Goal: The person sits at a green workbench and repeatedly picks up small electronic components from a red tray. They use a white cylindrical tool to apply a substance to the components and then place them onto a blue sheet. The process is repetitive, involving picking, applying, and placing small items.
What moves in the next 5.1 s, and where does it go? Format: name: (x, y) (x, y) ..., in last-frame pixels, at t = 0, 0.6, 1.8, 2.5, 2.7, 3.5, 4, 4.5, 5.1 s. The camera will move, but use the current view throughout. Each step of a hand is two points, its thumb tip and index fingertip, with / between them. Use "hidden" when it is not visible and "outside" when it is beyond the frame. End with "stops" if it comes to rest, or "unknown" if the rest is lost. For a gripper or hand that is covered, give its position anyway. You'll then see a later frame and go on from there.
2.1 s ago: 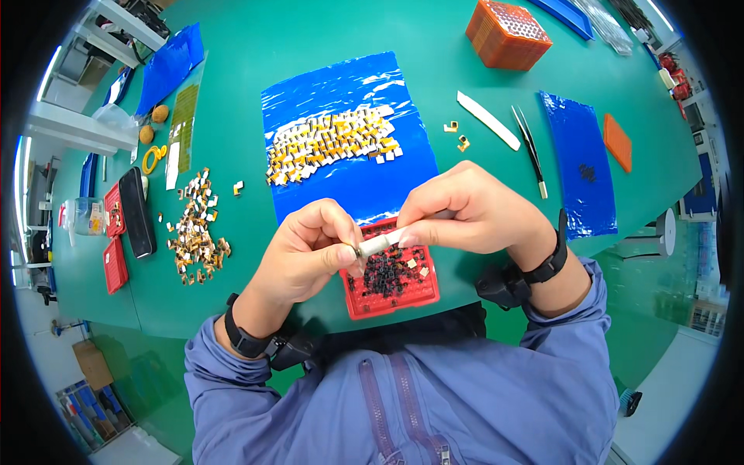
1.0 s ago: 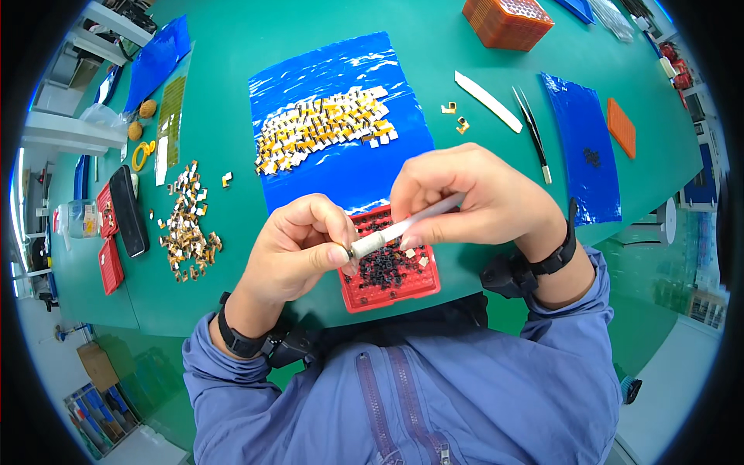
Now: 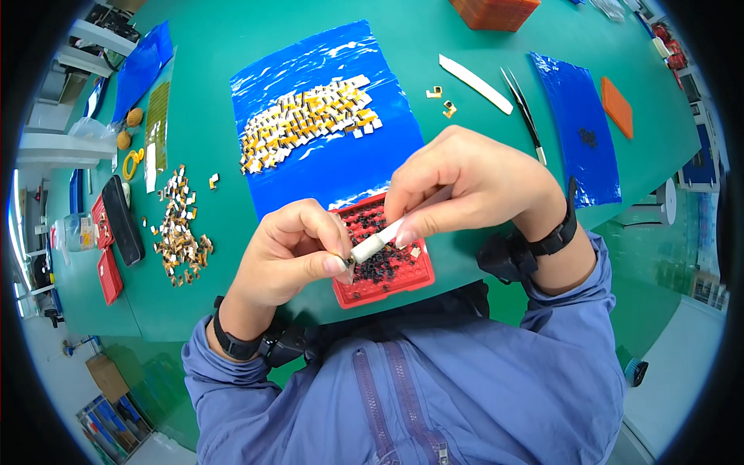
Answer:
white cylindrical tool: (388, 234) (384, 191) (379, 146) (378, 145) (378, 145) (382, 73) (373, 71) (381, 69) (387, 74)
small gold and white electronic component: (349, 263) (366, 281) (366, 272) (367, 279) (361, 258) (340, 178) hidden hidden hidden
left hand: (340, 264)/(328, 251) (351, 293)/(350, 285) (355, 281)/(357, 277) (353, 290)/(358, 284) unknown
right hand: (405, 239)/(404, 224) (401, 199)/(407, 185) (391, 154)/(398, 152) (389, 155)/(397, 150) (390, 154)/(397, 149) (392, 83)/(403, 89) (390, 81)/(400, 86) (395, 80)/(404, 83) (399, 81)/(407, 87)

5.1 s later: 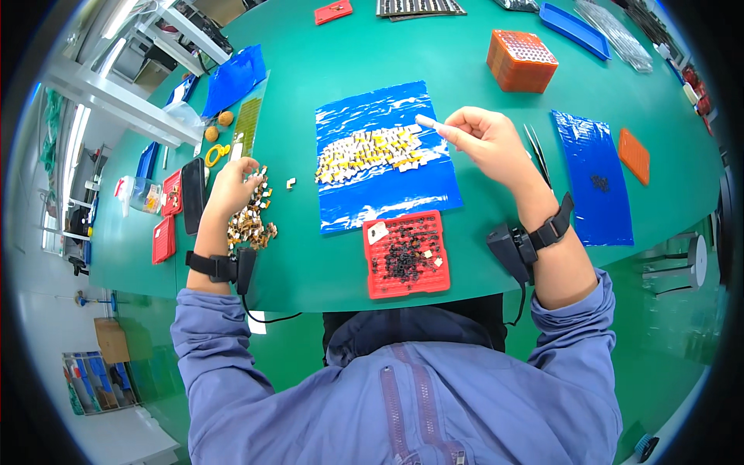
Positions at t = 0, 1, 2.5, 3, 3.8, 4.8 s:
white cylindrical tool: (434, 124) (422, 190) (408, 209) (415, 212) (411, 214) (406, 227)
small gold and white electronic component: hidden hidden (377, 215) (380, 221) (378, 221) (378, 239)
left hand: (260, 177)/(255, 166) (331, 218)/(339, 207) (366, 209)/(367, 207) (371, 215)/(370, 212) (370, 219)/(364, 215) (374, 232)/(364, 228)
right hand: (441, 130)/(448, 136) (429, 201)/(428, 192) (420, 215)/(419, 208) (419, 221)/(420, 214) (419, 209)/(422, 212) (420, 233)/(425, 221)

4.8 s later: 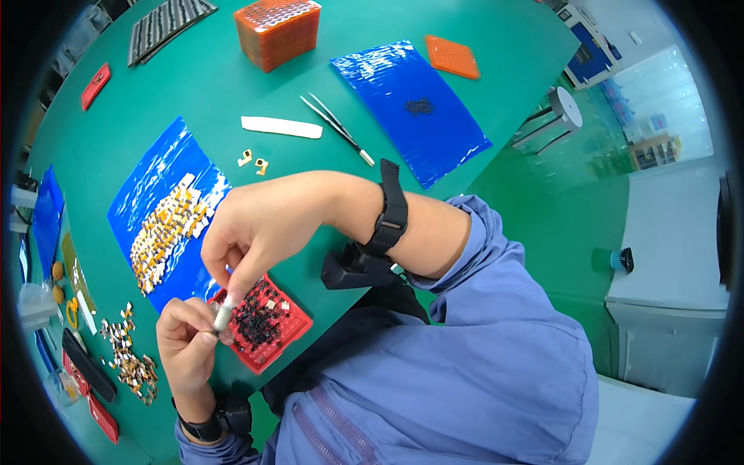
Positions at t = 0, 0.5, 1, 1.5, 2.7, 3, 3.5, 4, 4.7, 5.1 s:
white cylindrical tool: (227, 307) (223, 259) (213, 248) (214, 245) (196, 194) (196, 197) (201, 199) (204, 206) (216, 283) (223, 285)
small gold and white electronic component: (216, 331) (241, 338) (235, 362) (245, 355) hidden hidden hidden hidden hidden hidden
left hand: (206, 331)/(199, 327) (237, 341)/(229, 340) (236, 371)/(225, 370) (242, 364)/(235, 364) (190, 239)/(183, 237) (190, 235)/(181, 230) (118, 298)/(110, 295) (109, 318)/(103, 322) (191, 305)/(186, 300) (199, 313)/(193, 308)
right hand: (241, 306)/(241, 284) (231, 259)/(236, 245) (223, 249)/(228, 237) (223, 245)/(227, 235) (203, 194)/(211, 192) (203, 195)/(213, 190) (209, 197)/(221, 194) (210, 206)/(221, 203) (218, 276)/(227, 275) (225, 283)/(235, 278)

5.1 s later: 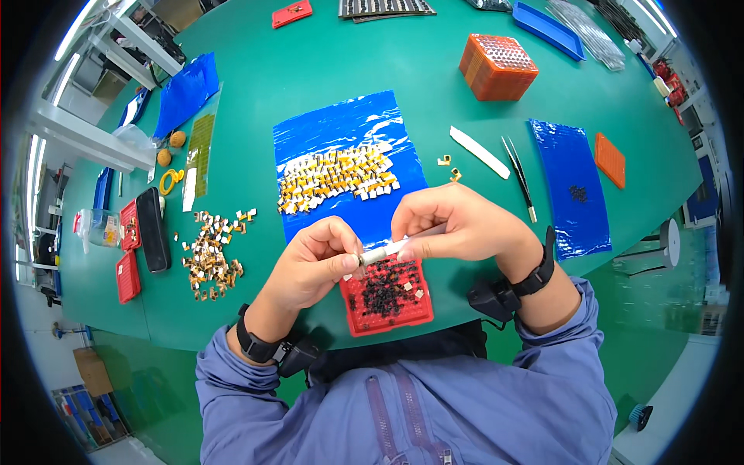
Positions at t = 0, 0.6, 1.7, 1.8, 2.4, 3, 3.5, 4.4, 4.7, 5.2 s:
white cylindrical tool: (393, 248) (393, 251) (402, 249) (402, 247) (394, 185) (388, 192) (393, 196) (383, 232) (384, 237) (388, 241)
small gold and white electronic component: (359, 259) (362, 262) (365, 274) (365, 274) (350, 196) hidden hidden hidden hidden hidden
left hand: (351, 258)/(346, 251) (355, 261)/(350, 256) (360, 271)/(357, 265) (358, 269)/(355, 263) (346, 201)/(340, 196) (342, 192)/(340, 184) (234, 219)/(227, 213) (340, 239)/(341, 232) (348, 242)/(344, 237) (351, 247)/(345, 243)
right hand: (400, 247)/(405, 248) (404, 247)/(408, 247) (414, 255)/(416, 242) (413, 251)/(416, 239) (405, 192)/(407, 187) (400, 197)/(406, 193) (402, 199)/(411, 199) (395, 231)/(394, 235) (396, 236)/(397, 236) (399, 240)/(404, 240)

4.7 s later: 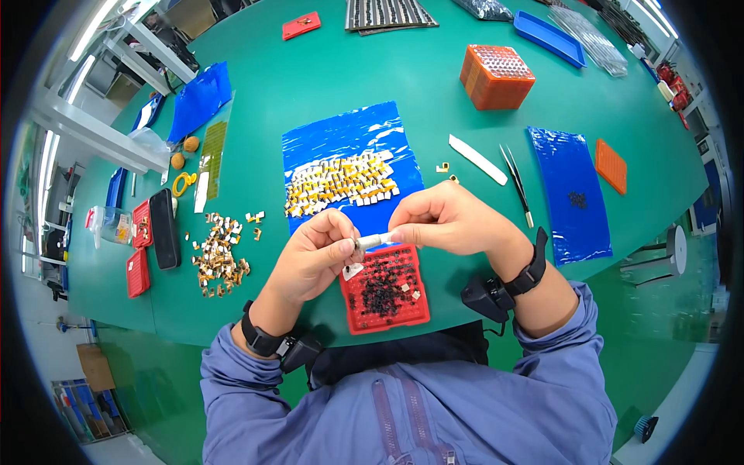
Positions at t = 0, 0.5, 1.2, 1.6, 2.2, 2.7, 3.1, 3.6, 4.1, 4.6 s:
white cylindrical tool: (384, 238) (387, 242) (389, 246) (391, 253) (399, 249) (392, 213) stops
small gold and white electronic component: (356, 244) (359, 250) (359, 254) (363, 262) (349, 246) hidden hidden hidden hidden hidden
left hand: (350, 242)/(346, 237) (352, 246)/(347, 243) (354, 253)/(348, 248) (357, 261)/(353, 256) (347, 242)/(344, 239) (348, 200)/(345, 196) (349, 197)/(343, 192) (259, 228)/(254, 221) (257, 228)/(252, 226) (254, 231)/(251, 229)
right hand: (394, 237)/(396, 238) (397, 240)/(402, 241) (399, 248)/(401, 245) (401, 252)/(407, 252) (405, 252)/(411, 242) (401, 217)/(407, 211) stops

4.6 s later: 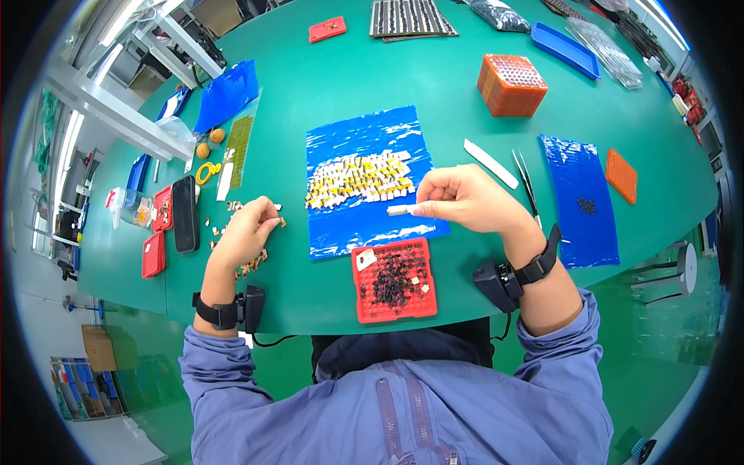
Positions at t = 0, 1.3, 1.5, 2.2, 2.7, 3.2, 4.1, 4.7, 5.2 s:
white cylindrical tool: (410, 209) (397, 239) (395, 236) (395, 237) (397, 245) (399, 247) (406, 249) (412, 253) (404, 248)
small gold and white electronic component: hidden (371, 241) (366, 240) (368, 244) (368, 248) (372, 252) (378, 259) (381, 265) (372, 255)
left hand: (274, 221)/(271, 219) (363, 234)/(361, 232) (358, 235)/(357, 233) (360, 240)/(359, 237) (359, 243)/(358, 241) (362, 248)/(362, 246) (372, 260)/(368, 253) (374, 260)/(370, 255) (363, 251)/(361, 245)
right hand: (418, 212)/(425, 210) (409, 241)/(410, 237) (407, 245)/(410, 236) (406, 239)/(410, 237) (409, 255)/(414, 246) (414, 241)/(411, 240) (415, 248)/(419, 248) (421, 249)/(424, 247) (416, 251)/(413, 246)

